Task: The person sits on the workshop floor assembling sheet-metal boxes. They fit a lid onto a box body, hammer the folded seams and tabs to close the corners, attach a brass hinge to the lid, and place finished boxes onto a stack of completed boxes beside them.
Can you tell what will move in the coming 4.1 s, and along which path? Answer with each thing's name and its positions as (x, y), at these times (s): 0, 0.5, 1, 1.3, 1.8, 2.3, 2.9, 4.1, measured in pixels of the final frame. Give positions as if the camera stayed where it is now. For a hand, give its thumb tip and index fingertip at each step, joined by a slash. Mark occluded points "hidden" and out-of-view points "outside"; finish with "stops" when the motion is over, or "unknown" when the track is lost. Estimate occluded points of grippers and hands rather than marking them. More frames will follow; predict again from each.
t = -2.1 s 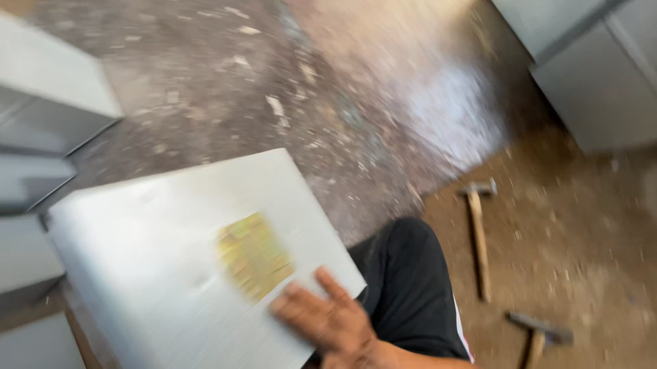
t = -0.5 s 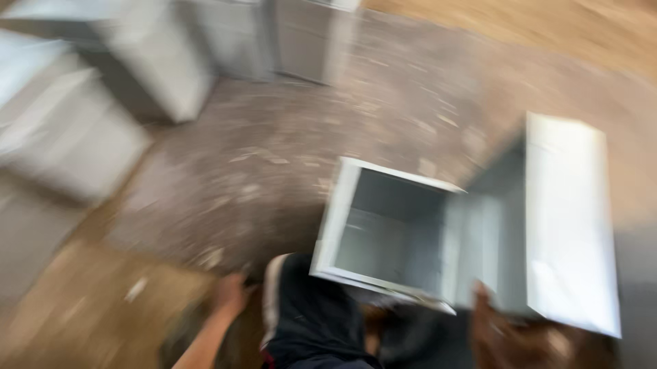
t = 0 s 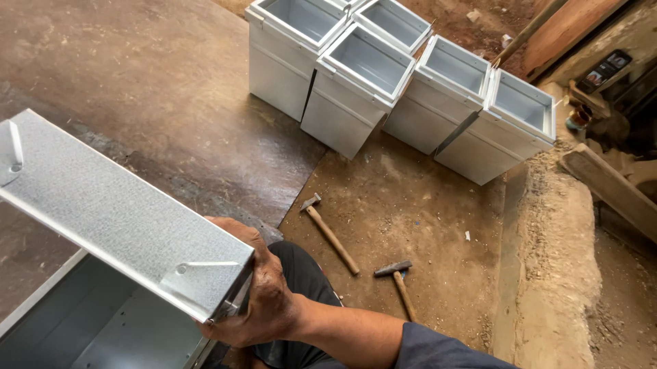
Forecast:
sheet-metal box with hinged lid: (108, 272) (93, 259) (83, 281) (94, 281) (91, 282) (96, 278) (97, 276) (102, 274)
right hand: (197, 312)/(218, 231) (157, 209)/(151, 187) (112, 145)/(104, 144) (138, 159)/(129, 152) (136, 152)/(130, 144) (125, 153)/(123, 151) (129, 154)/(127, 151) (135, 146)/(144, 151)

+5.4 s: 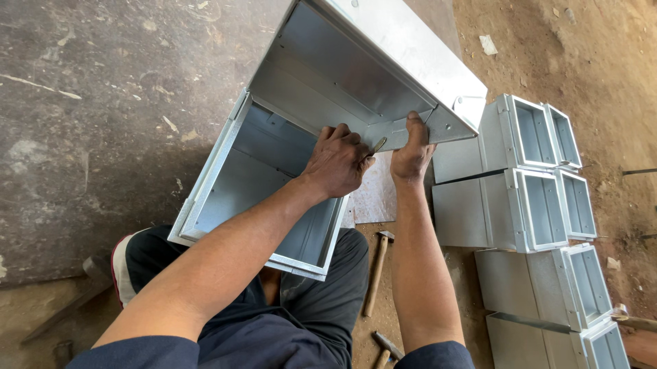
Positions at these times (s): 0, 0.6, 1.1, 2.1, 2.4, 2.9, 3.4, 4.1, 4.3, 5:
dark steel block: (97, 270) (97, 270) (97, 270) (97, 270) (97, 270) (97, 270) (93, 276) (313, 170) (368, 142) (392, 139)
left hand: (374, 161)/(367, 159) (375, 160)/(365, 161) (375, 163)/(368, 161) (263, 168)/(262, 157) (85, 292)/(54, 280) (114, 299)/(64, 297) (109, 287)/(90, 288) (305, 187)/(296, 183) (353, 162)/(353, 143) (375, 166)/(372, 147)
right hand: (407, 126)/(411, 119) (405, 126)/(410, 117) (405, 126)/(410, 118) (410, 123)/(405, 122) (408, 124)/(402, 120) (408, 125)/(401, 121) (407, 121)/(399, 120) (415, 123)/(409, 114) (415, 141)/(409, 113) (422, 121)/(404, 123)

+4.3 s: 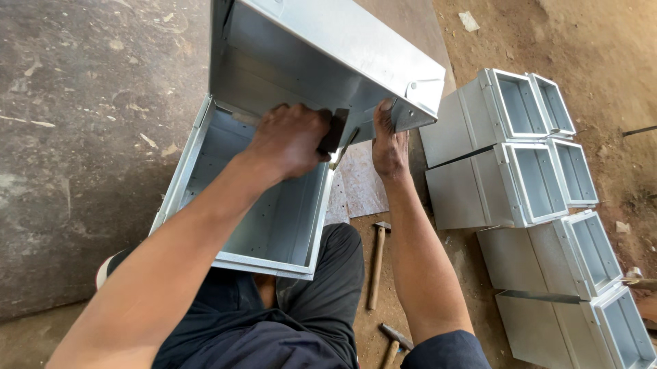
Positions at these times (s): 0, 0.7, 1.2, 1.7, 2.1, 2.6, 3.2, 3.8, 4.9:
sheet-metal box with hinged lid: (267, 144) (268, 139) (269, 136) (274, 139) (270, 148) (276, 141) (315, 156) (320, 160) (322, 158)
small hammer with light wooden handle: (377, 262) (377, 262) (377, 262) (377, 262) (378, 255) (381, 249) (371, 212) (330, 189) (332, 199)
dark steel block: (333, 131) (359, 125) (363, 123) (360, 128) (360, 123) (362, 121) (354, 145) hidden hidden
left hand: (321, 154)/(319, 134) (347, 155)/(341, 136) (379, 144)/(346, 139) (373, 132)/(348, 132) (366, 129)/(339, 134) (367, 124)/(340, 137) (363, 146)/(348, 136) (340, 145)/(329, 144) (339, 146)/(331, 146)
right hand: (388, 124)/(376, 96) (385, 102)/(371, 107) (379, 106)/(369, 114) (370, 128)/(362, 119) (360, 253)/(375, 260) (373, 250)/(365, 263) (365, 231)/(340, 255) (340, 231)/(316, 255) (336, 234)/(316, 257)

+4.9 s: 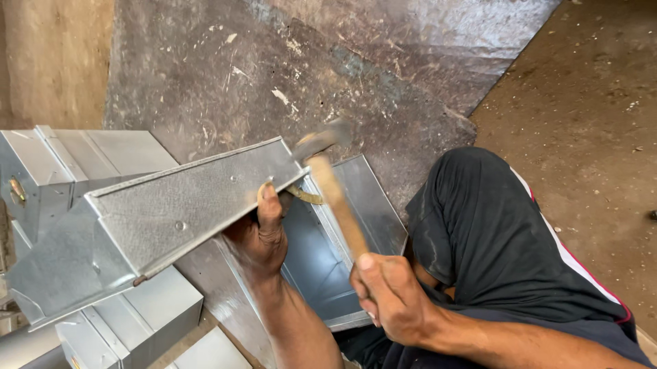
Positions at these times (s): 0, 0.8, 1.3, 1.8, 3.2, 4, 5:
sheet-metal box with hinged lid: (262, 231) (262, 235) (258, 239) (259, 240) (255, 241) (252, 242) (248, 243)
small hammer with light wooden handle: (342, 210) (334, 219) (334, 203) (331, 204) (336, 208) (349, 205) (340, 194)
left hand: (268, 190)/(268, 192) (261, 188)/(262, 189) (255, 180)/(265, 191) (258, 182)/(265, 189) (267, 182)/(263, 181) (266, 182)/(263, 183) (265, 182)/(268, 178)
right hand: (367, 257)/(364, 297) (357, 262)/(371, 298) (365, 246)/(373, 287) (362, 244)/(373, 285) (365, 257)/(363, 290) (372, 254)/(371, 288) (373, 241)/(377, 277)

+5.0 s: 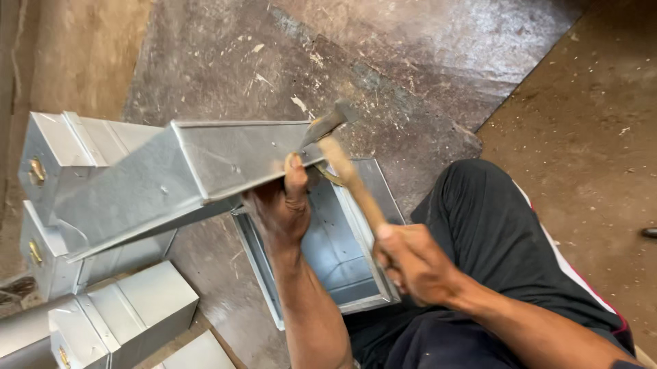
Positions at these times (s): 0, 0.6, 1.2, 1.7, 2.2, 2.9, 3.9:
sheet-metal box with hinged lid: (277, 215) (279, 216) (282, 211) (314, 203) (343, 196) (309, 202) (286, 212)
small hammer with light wooden handle: (356, 190) (557, 143) (501, 128) (617, 163) stops
large hammer with long dark head: (650, 233) (650, 233) (650, 233) outside outside (480, 177) (394, 161)
right hand: (389, 228)/(390, 263) (432, 200)/(413, 229) (493, 174)/(467, 198) outside outside (482, 198)/(470, 231) (410, 191)/(404, 230)

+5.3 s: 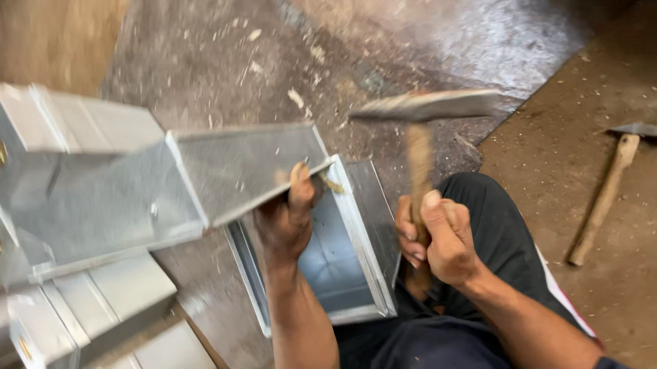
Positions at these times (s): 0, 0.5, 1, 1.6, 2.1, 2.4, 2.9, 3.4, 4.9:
sheet-metal box with hinged lid: (272, 220) (273, 219) (275, 216) (275, 206) (275, 206) (275, 206) (280, 204) (280, 193) (276, 188)
small hammer with light wooden handle: (608, 192) (608, 192) (608, 192) (608, 192) (615, 181) (637, 176) (414, 236) (334, 202) (314, 237)
large hammer with long dark head: (420, 164) (419, 160) (460, 159) outside outside stops
dark steel block: hidden (317, 185) (280, 213) (229, 250) (313, 362) hidden hidden hidden hidden
left hand: (300, 172)/(303, 182) (300, 173)/(303, 181) (300, 166)/(300, 173) (203, 246)/(223, 263) (314, 356)/(315, 351) (326, 361)/(321, 363) (278, 334)/(267, 337) (282, 319)/(292, 331) (311, 341)/(290, 323)
right hand: (417, 196)/(411, 241) (416, 199)/(412, 241) (467, 187)/(457, 225) outside (590, 188)/(630, 193) (616, 171)/(636, 175) (438, 237)/(479, 221) (336, 208)/(373, 181) (320, 234)/(361, 218)

